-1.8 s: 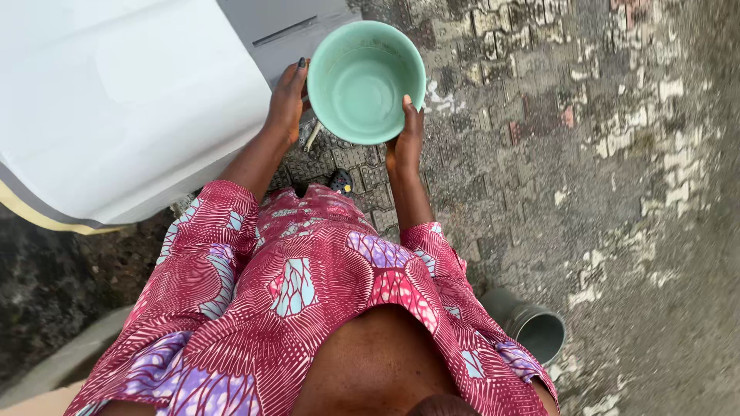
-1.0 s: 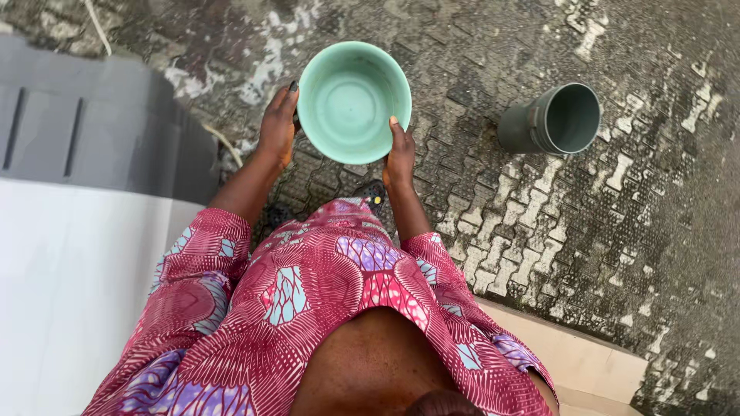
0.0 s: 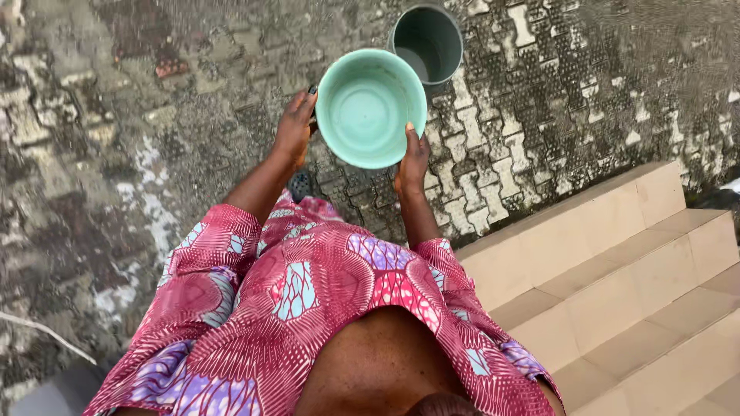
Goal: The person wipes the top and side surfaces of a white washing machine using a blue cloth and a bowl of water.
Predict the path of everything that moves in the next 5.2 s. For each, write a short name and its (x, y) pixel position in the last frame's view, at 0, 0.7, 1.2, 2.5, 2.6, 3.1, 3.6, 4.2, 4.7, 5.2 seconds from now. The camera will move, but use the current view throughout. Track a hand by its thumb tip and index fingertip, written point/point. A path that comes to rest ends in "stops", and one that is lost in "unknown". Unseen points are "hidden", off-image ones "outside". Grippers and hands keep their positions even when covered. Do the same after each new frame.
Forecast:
mint green plastic bowl: (370, 109) (433, 59) (449, 36) (421, 54) (421, 54) (421, 54) (421, 54) (421, 54) hidden hidden
left hand: (312, 93)/(313, 86) outside/(385, 4) outside outside outside outside outside (209, 111)/(208, 103) (153, 250)/(149, 237) (145, 314)/(140, 305)
right hand: (411, 127)/(410, 120) (462, 68)/(461, 68) (499, 26)/(502, 32) outside outside outside outside (234, 78)/(224, 69) (145, 214)/(130, 211) (118, 282)/(107, 287)

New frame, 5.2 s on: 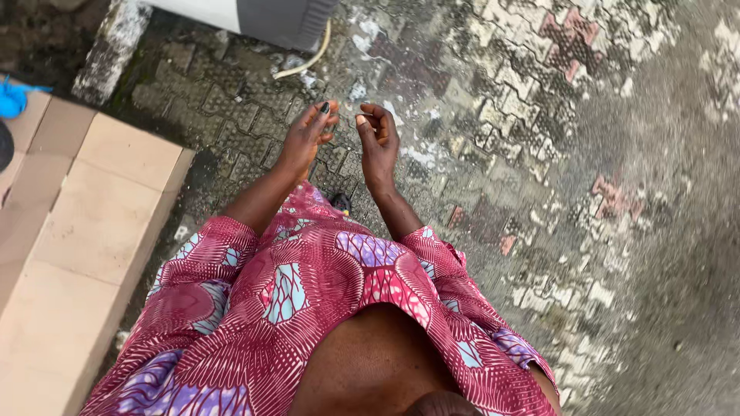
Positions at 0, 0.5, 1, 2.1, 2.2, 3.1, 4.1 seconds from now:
white washing machine with grey base and cream top: (243, 17) (243, 17) (243, 17) (243, 17) (243, 17) outside outside
left hand: (324, 109)/(334, 104) (235, 38)/(253, 38) outside outside outside outside outside
right hand: (361, 120)/(364, 108) (285, 45)/(290, 33) outside outside outside outside outside

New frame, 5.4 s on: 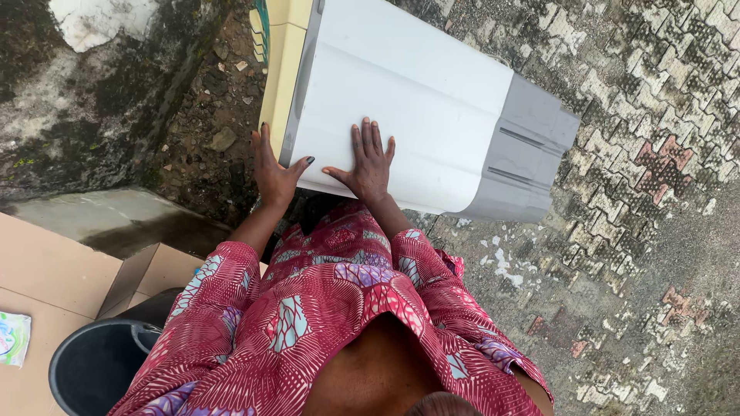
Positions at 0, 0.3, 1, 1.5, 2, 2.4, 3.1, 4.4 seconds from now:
white washing machine with grey base and cream top: (410, 110) (408, 102) (423, 77) (422, 88) (424, 95) (422, 101) (420, 98) (414, 76)
left hand: (310, 161)/(264, 127) (311, 159)/(264, 125) (316, 123)/(274, 83) (314, 125)/(273, 87) (347, 140)/(328, 93) (341, 141)/(324, 96) (316, 123)/(266, 96) (272, 85)/(275, 76)
right hand: (322, 174)/(356, 126) (324, 171)/(357, 122) (332, 140)/(368, 93) (356, 135)/(379, 106) (393, 146)/(420, 127) (402, 152)/(431, 136) (347, 168)/(379, 113) (272, 127)/(280, 75)

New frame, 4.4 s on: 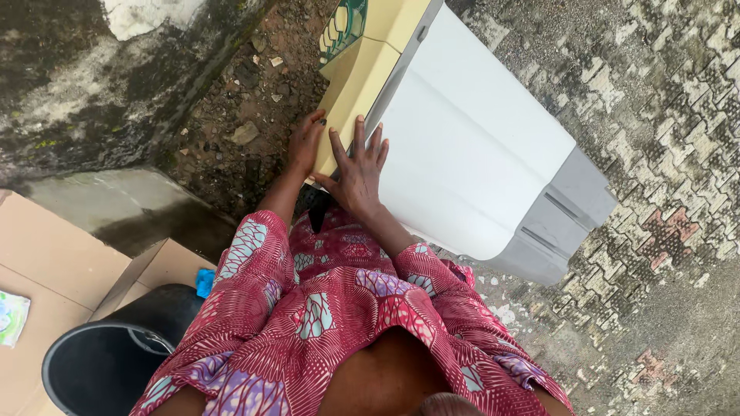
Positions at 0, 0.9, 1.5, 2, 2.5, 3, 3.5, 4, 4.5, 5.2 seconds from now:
white washing machine with grey base and cream top: (462, 150) (459, 151) (462, 148) (466, 139) (473, 127) (490, 105) (510, 80) (523, 69) (525, 71) (536, 49)
left hand: (317, 125)/(321, 113) (306, 139)/(309, 133) (361, 166)/(332, 120) (366, 162)/(334, 117) (378, 153)/(343, 102) (390, 130)/(357, 79) (410, 94)/(381, 43) (430, 83)/(402, 22) (436, 67)/(409, 7) (455, 25)/outside
right hand: (313, 177)/(332, 131) (389, 108)/(400, 97) (369, 114)/(380, 131) (380, 92)/(385, 121) (394, 74)/(395, 106) (412, 46)/(411, 82) (437, 6)/(436, 46) outside/(451, 14) (443, 61)/(464, 33) (479, 15)/(503, 7)

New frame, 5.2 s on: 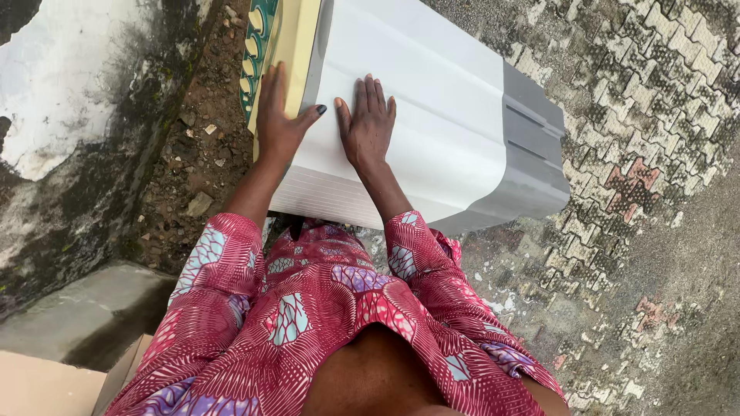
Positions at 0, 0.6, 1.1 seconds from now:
white washing machine with grey base and cream top: (402, 113) (405, 100) (406, 96)
left hand: (322, 111)/(278, 64) (331, 112)/(278, 57) (322, 130)/(274, 73)
right hand: (339, 100)/(363, 82) (346, 89)/(377, 69) (351, 71)/(382, 53)

